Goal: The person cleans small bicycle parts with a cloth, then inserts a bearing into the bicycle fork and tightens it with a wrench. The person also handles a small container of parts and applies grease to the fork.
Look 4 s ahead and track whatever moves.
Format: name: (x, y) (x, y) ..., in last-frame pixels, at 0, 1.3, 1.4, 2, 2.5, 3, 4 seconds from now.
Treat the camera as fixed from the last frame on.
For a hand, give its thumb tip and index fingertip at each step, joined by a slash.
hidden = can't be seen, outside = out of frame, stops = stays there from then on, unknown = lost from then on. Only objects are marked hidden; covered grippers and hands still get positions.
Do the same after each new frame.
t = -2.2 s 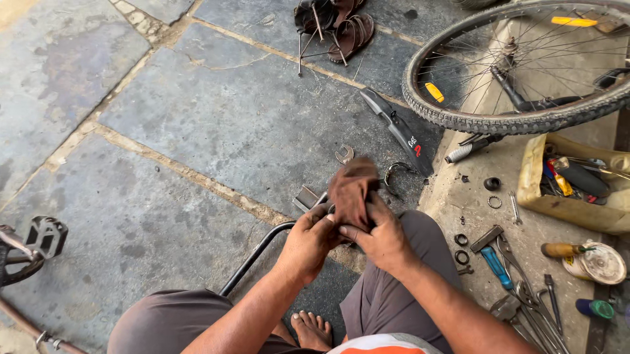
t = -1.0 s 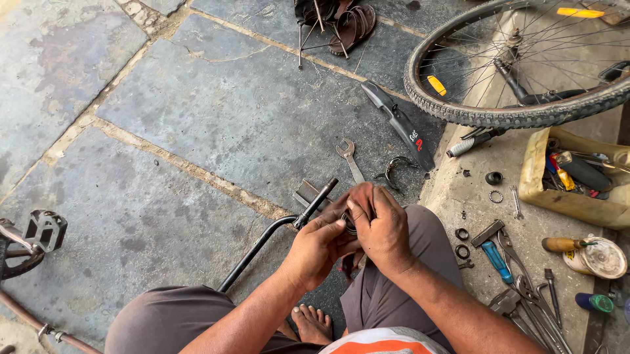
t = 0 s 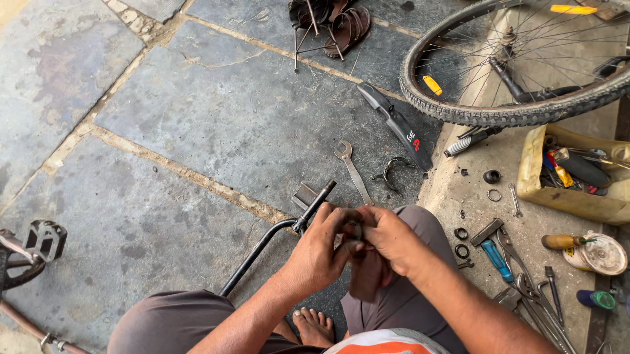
reddish-brown cloth rag: (366, 265) (366, 235) (367, 242) (380, 217) (367, 232) (357, 239) (350, 240)
larger black metal bearing cup: (354, 232) (357, 223) (358, 223) (338, 220) (354, 234) hidden hidden
left hand: (358, 241)/(354, 213) (357, 235)/(359, 217) (361, 236)/(358, 215) (330, 210)/(345, 209) (360, 243)/(354, 227) (349, 249)/(349, 239) (353, 263)/(349, 224)
right hand: (353, 223)/(352, 213) (357, 244)/(364, 224) (360, 241)/(363, 228) (373, 229)/(372, 216) (359, 237)/(371, 227) (350, 248)/(363, 241) (349, 239)/(338, 242)

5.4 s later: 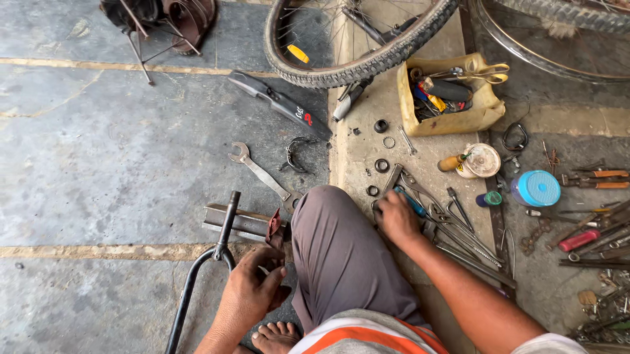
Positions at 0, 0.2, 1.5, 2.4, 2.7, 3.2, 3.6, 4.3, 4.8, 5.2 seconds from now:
reddish-brown cloth rag: (275, 246) (276, 241) (273, 205) (276, 258) (277, 237) (287, 235) (271, 257) (297, 223) (296, 240) (294, 247)
small dark metal bearing ring: (376, 206) (363, 189) (239, 240) (225, 242) (243, 243) hidden hidden (263, 249) (251, 251) (251, 250)
left hand: (282, 269)/(278, 258) (283, 258)/(281, 253) (238, 239)/(241, 233) (224, 244)/(229, 241) (243, 245)/(246, 239) (253, 253)/(254, 243) (252, 252)/(248, 243) (266, 255)/(261, 250) (252, 256)/(255, 249) (261, 255)/(266, 249)
right hand: (377, 212)/(379, 203) (363, 203)/(367, 196) (290, 206)/(293, 195) (257, 274)/(242, 253) (250, 276)/(237, 250) (262, 265)/(262, 232) (238, 294)/(229, 249) (266, 244)/(271, 219) (284, 305)/(252, 249) (271, 299)/(264, 250)

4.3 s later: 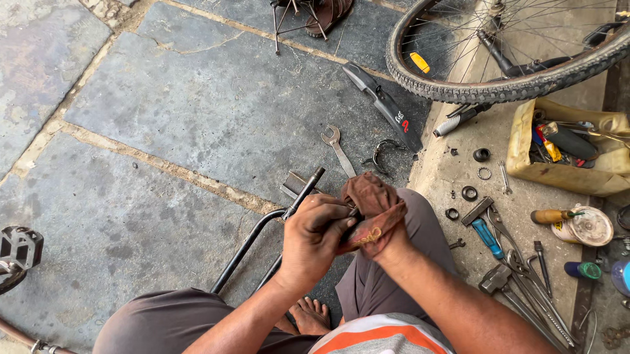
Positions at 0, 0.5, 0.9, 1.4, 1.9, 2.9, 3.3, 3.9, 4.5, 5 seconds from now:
reddish-brown cloth rag: (374, 209) (380, 218) (373, 225) (379, 227) (381, 223) (356, 227) (372, 219) (360, 230) (379, 208) (364, 222)
small dark metal bearing ring: (351, 212) (339, 210) (340, 209) (340, 208) hidden hidden (350, 215) (336, 203) (323, 193) (332, 202)
left hand: (346, 221)/(344, 215) (334, 217)/(336, 214) (339, 221)/(343, 218) (335, 211)/(339, 210) (345, 233)/(337, 228) (335, 225)/(335, 215) (348, 228)/(347, 222) (337, 234)/(340, 211) (314, 198)/(322, 197) (332, 208)/(338, 211)
right hand: (339, 217)/(351, 197) (347, 272)/(338, 210) (336, 262)/(344, 217) (343, 242)/(345, 211) (343, 260)/(346, 219) (319, 252)/(333, 221) (333, 222)/(340, 203) (324, 233)/(335, 214) (344, 208)/(340, 207) (320, 236)/(310, 211)

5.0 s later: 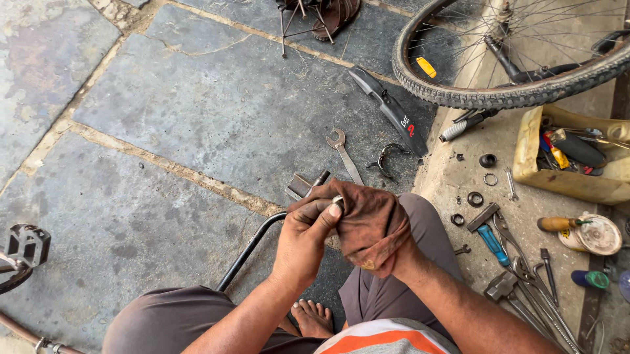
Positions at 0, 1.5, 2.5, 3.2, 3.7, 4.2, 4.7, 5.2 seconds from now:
reddish-brown cloth rag: (370, 224) (370, 218) (390, 203) (374, 229) (380, 214) (381, 245) (394, 215) (381, 237)
small dark metal bearing ring: (338, 204) (336, 202) (332, 206) hidden hidden hidden (340, 224) hidden
left hand: (337, 209)/(344, 212) (329, 203)/(338, 205) (335, 207)/(334, 212) (352, 228)/(345, 218) (331, 204)/(339, 217) (344, 226)/(345, 202) (329, 213)/(342, 211) (351, 227)/(347, 221)
right hand: (326, 237)/(316, 211) (322, 250)/(327, 195) (351, 205)/(359, 198) (343, 223)/(350, 214) (351, 239)/(347, 212) (353, 242)/(360, 228) (349, 243)/(360, 213) (334, 256)/(357, 227)

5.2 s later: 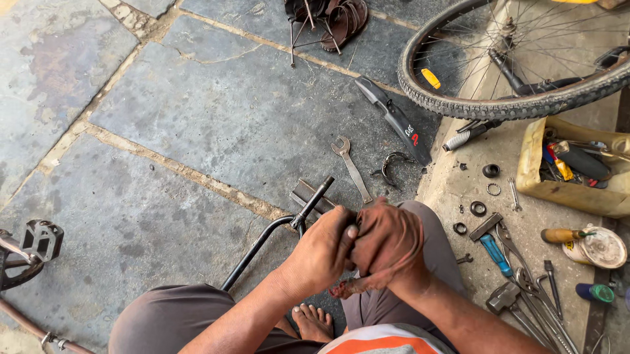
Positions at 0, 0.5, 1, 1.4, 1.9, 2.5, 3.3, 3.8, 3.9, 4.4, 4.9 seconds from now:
reddish-brown cloth rag: (384, 243) (386, 239) (386, 239) (387, 237) (387, 241) (388, 232) (378, 237) (387, 238) (388, 238) (402, 226) (388, 230)
small dark metal bearing ring: hidden hidden hidden hidden hidden (359, 221) (344, 219) (349, 226) (350, 226) (351, 221) (351, 220)
left hand: (355, 232)/(351, 226) (356, 231)/(346, 233) (357, 238)/(349, 223) (355, 245)/(348, 235) (356, 252)/(357, 232) (349, 242)/(354, 226) (346, 223)/(347, 231) (346, 227)/(350, 224) (348, 230)/(354, 228) (345, 226)/(350, 220) (349, 235)/(349, 226)
right hand: (337, 260)/(361, 232) (341, 259)/(361, 227) (354, 242)/(370, 229) (348, 248)/(362, 218) (345, 249)/(361, 229) (352, 244)/(361, 227) (339, 236)/(344, 234) (355, 242)/(356, 222) (356, 240)/(357, 221) (363, 229)/(373, 228) (349, 232)/(356, 223)

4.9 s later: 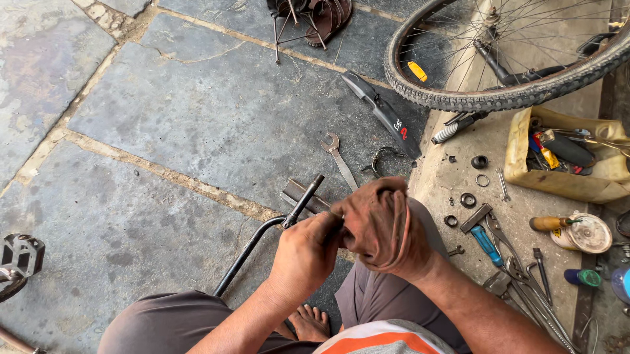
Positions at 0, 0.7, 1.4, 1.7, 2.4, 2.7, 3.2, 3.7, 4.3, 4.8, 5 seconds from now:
reddish-brown cloth rag: (380, 224) (388, 209) (383, 225) (378, 233) (381, 222) (396, 220) (377, 237) (372, 244) (366, 242) (318, 214) (331, 256)
small dark metal bearing ring: (343, 216) (343, 216) hidden hidden (351, 216) (336, 213) hidden hidden (340, 230) (306, 215) (343, 237)
left hand: (342, 231)/(341, 222) (336, 227)/(333, 225) (342, 238)/(343, 225) (342, 237)/(343, 222) (342, 235)/(342, 225) (334, 217)/(332, 214) (338, 219)/(342, 220) (326, 229)/(329, 204) (337, 239)/(340, 221) (307, 217)/(310, 207) (337, 240)/(341, 232)
right hand: (341, 229)/(348, 219) (349, 211)/(361, 203) (341, 235)/(355, 224) (339, 224)/(347, 218) (341, 236)/(345, 202) (359, 225)/(361, 192) (344, 244)/(343, 216) (349, 252)/(336, 220) (352, 272)/(336, 215) (362, 228)/(359, 200) (345, 242)/(343, 225)

